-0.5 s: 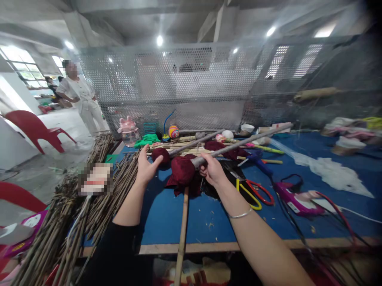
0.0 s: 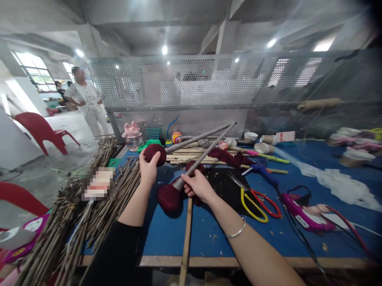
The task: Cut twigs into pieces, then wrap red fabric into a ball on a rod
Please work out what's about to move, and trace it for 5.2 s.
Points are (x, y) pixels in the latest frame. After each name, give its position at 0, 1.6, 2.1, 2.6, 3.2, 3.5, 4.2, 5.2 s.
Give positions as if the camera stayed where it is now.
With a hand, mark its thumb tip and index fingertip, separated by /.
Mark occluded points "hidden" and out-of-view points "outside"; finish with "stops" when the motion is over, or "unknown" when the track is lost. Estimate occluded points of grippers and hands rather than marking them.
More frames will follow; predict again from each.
gray rod with red fabric ball: (175, 147) (173, 148) hidden hidden (168, 139) (170, 142) stops
gray rod with red fabric ball: (188, 174) (197, 185) (199, 183) (184, 135) (182, 137) stops
bamboo stick with tied red fabric: (190, 208) (190, 208) (190, 208) (190, 208) (190, 208) (189, 197) (172, 203) (184, 204)
right hand: (183, 173)/(189, 175) (208, 176)/(198, 170) (209, 178)/(203, 179) (195, 136)/(194, 137) (189, 141)/(194, 129) (221, 144)/(221, 145) (191, 177)/(193, 177) (190, 170)/(199, 178)

